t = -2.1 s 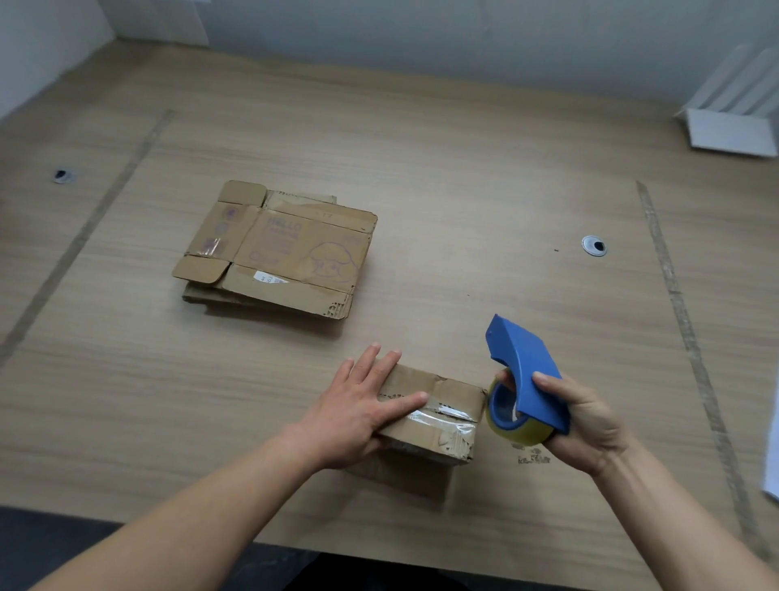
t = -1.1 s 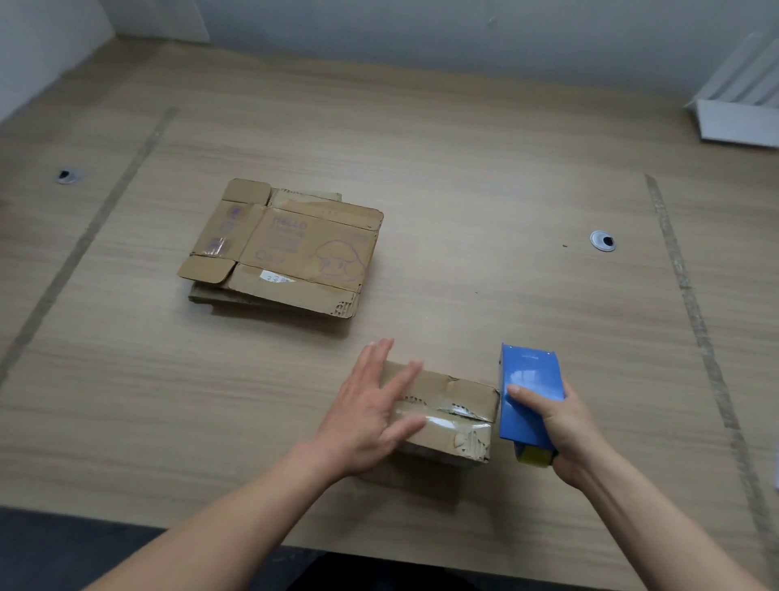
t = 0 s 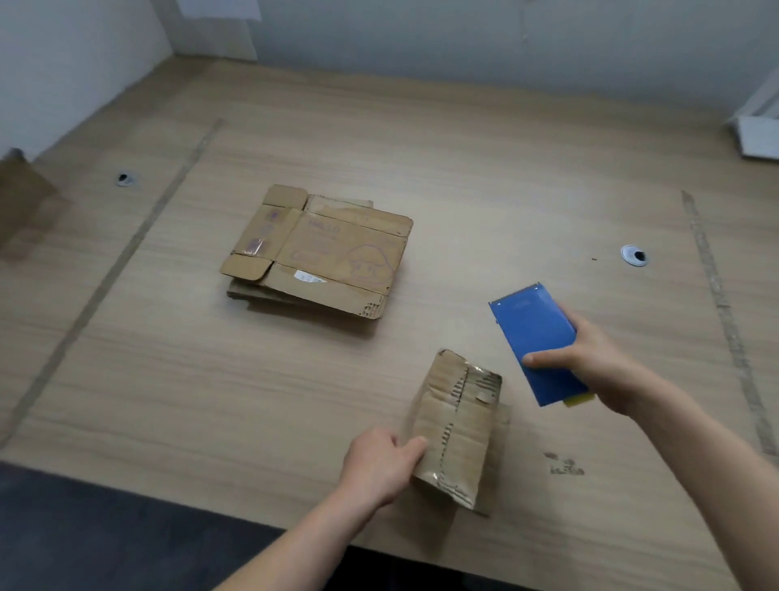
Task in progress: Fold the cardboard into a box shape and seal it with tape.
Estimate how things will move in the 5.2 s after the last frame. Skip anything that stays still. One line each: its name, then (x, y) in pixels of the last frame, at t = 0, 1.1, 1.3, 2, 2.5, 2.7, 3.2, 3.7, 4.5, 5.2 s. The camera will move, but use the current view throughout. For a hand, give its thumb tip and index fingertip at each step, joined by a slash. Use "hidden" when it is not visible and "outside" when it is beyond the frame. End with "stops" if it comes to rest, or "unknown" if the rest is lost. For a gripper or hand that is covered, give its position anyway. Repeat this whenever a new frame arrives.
small brown cardboard box: (459, 429) (456, 453) (456, 453) (456, 453) (456, 453) (456, 453) (456, 453) (456, 453) (456, 453) (469, 406)
blue tape dispenser: (540, 346) (533, 421) (532, 420) (531, 406) (527, 413) (526, 416) (584, 440) (584, 404) (562, 401) (552, 401)
left hand: (424, 439)/(396, 467) (457, 381)/(459, 390) (454, 367)/(468, 386) (488, 410)/(493, 382) (470, 412)/(481, 401) (463, 410)/(475, 405) (400, 353)/(405, 363) (402, 371)/(409, 378) (418, 376)/(422, 385) (448, 370)/(426, 331)
right hand: (520, 366)/(524, 312) (563, 466)/(493, 389) (568, 465)/(493, 389) (567, 446)/(491, 380) (561, 458)/(489, 389) (552, 462)/(485, 385) (614, 488)/(534, 397) (576, 421)/(528, 378) (546, 412)/(515, 382) (533, 412)/(505, 384)

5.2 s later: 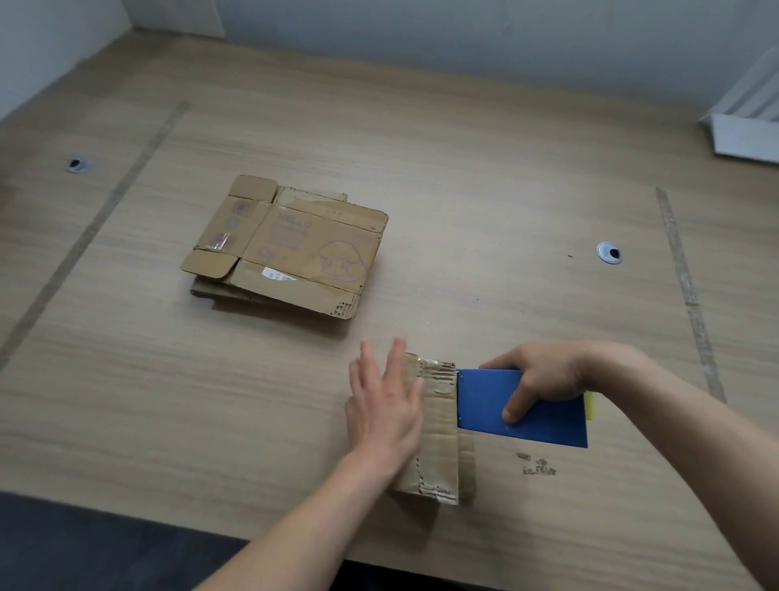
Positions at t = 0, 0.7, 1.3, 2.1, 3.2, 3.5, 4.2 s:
blue tape dispenser: (523, 406) (543, 410) (548, 414) (563, 415) (528, 440) (568, 437) (552, 438)
left hand: (419, 375)/(398, 334) (438, 388)/(425, 347) (439, 391)/(427, 349) (443, 368)/(415, 331) (412, 405)/(414, 399) (366, 422)/(365, 415) (365, 442)/(368, 437)
right hand: (504, 418)/(477, 388) (539, 429)/(492, 385) (530, 427)/(514, 405) (541, 417)/(516, 383) (529, 451)/(475, 403) (562, 455)/(504, 403) (543, 452)/(496, 415)

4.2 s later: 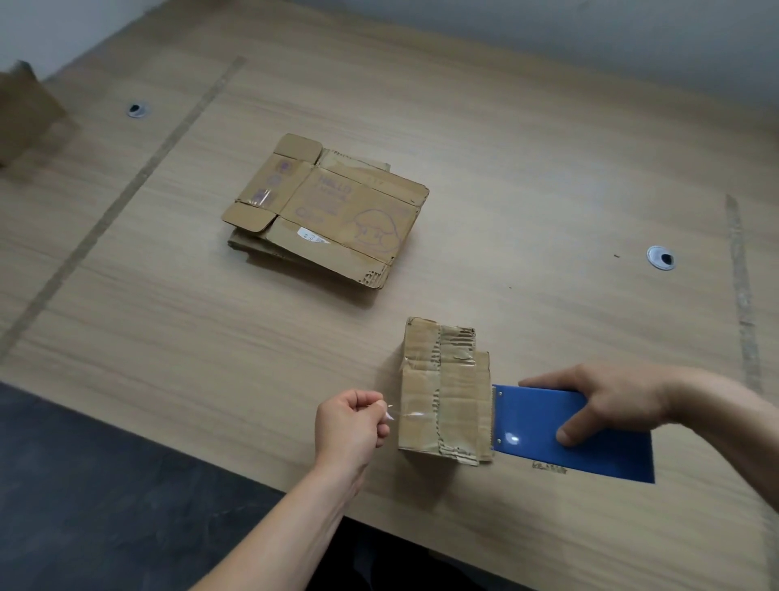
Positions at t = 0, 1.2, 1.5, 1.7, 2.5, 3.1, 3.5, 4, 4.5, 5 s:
blue tape dispenser: (572, 431) (555, 435) (585, 444) (599, 450) (537, 442) (541, 427) (587, 397) (572, 432) (576, 478) (578, 471)
left hand: (379, 408)/(382, 403) (449, 443)/(475, 393) (436, 451)/(469, 403) (434, 450)/(466, 410) (436, 445)/(468, 399) (442, 457)/(461, 402) (446, 453)/(462, 389) (443, 452)/(462, 392) (442, 461)/(459, 401) (473, 467)/(446, 385)
right hand: (560, 443)/(516, 401) (538, 439)/(501, 403) (580, 453)/(525, 405) (601, 463)/(541, 412) (509, 439)/(512, 420) (521, 417)/(528, 396) (572, 418)/(608, 358) (567, 426)/(569, 421) (570, 472)/(572, 468) (596, 431)/(629, 420)

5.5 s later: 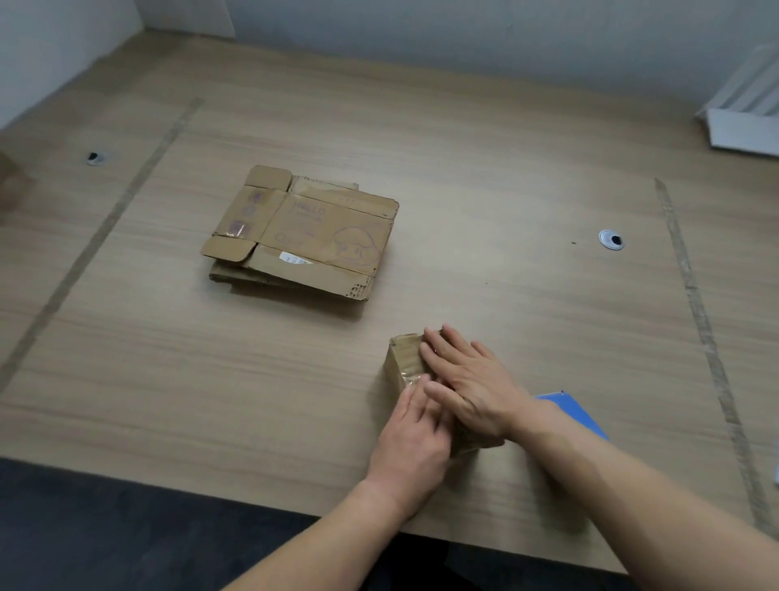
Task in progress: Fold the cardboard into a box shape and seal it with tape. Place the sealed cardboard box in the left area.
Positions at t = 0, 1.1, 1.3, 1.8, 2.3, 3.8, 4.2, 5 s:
small brown cardboard box: (428, 389) (431, 388) (432, 391) (400, 347) (387, 392) (38, 249) outside outside
left hand: (446, 454)/(441, 403) (406, 374)/(397, 369) (410, 376)/(418, 376) (307, 285)/(344, 327) (337, 383)/(328, 343) outside outside outside
right hand: (427, 383)/(419, 340) (474, 387)/(464, 363) (462, 382)/(441, 376) (452, 334)/(417, 354) (375, 361)/(415, 347) outside/(23, 188) outside outside

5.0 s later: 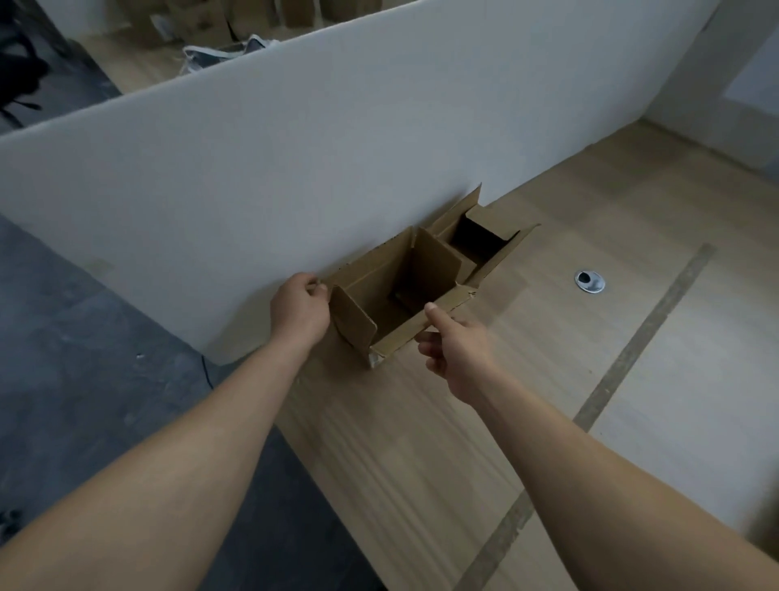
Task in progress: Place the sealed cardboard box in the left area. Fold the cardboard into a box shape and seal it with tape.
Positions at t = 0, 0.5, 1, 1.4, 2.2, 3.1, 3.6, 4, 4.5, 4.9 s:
left hand: (319, 284)/(320, 282) (445, 400)/(443, 387) outside outside outside outside outside outside outside outside
right hand: (428, 306)/(425, 323) (575, 396)/(567, 397) outside outside outside unknown

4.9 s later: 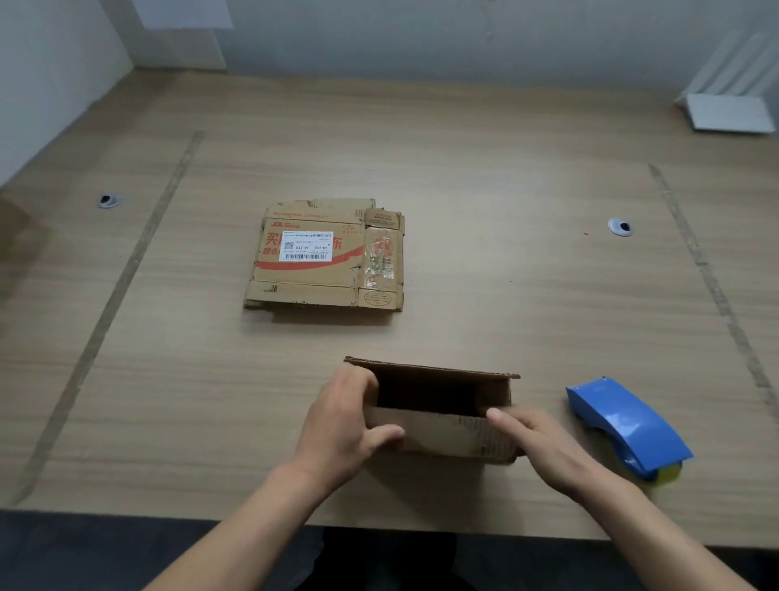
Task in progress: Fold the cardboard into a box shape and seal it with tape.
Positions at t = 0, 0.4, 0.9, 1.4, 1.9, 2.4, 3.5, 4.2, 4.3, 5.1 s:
blue tape dispenser: (631, 429) (631, 429) (631, 429) (611, 417) (615, 432) (631, 429) (440, 380) (478, 403) (477, 398) (459, 378)
cardboard box with purple print: (435, 412) (434, 406) (433, 403) (445, 409) (445, 407) (431, 407) (303, 385) stops
left hand: (403, 431)/(376, 387) (397, 417)/(384, 380) (397, 430)/(385, 380) (394, 433)/(385, 382) (395, 433)/(385, 379) (394, 434)/(386, 379) (371, 367)/(387, 367) (320, 338)/(336, 361) (336, 346)/(346, 352) (372, 347)/(376, 369)
right hand: (482, 408)/(496, 447) (475, 442)/(501, 365) (478, 420)/(478, 379) (607, 456)/(648, 391) (619, 430)/(640, 405) (634, 423)/(623, 413) (440, 384)/(393, 340) (464, 402)/(426, 353) (465, 396)/(425, 348) (445, 371)/(408, 325)

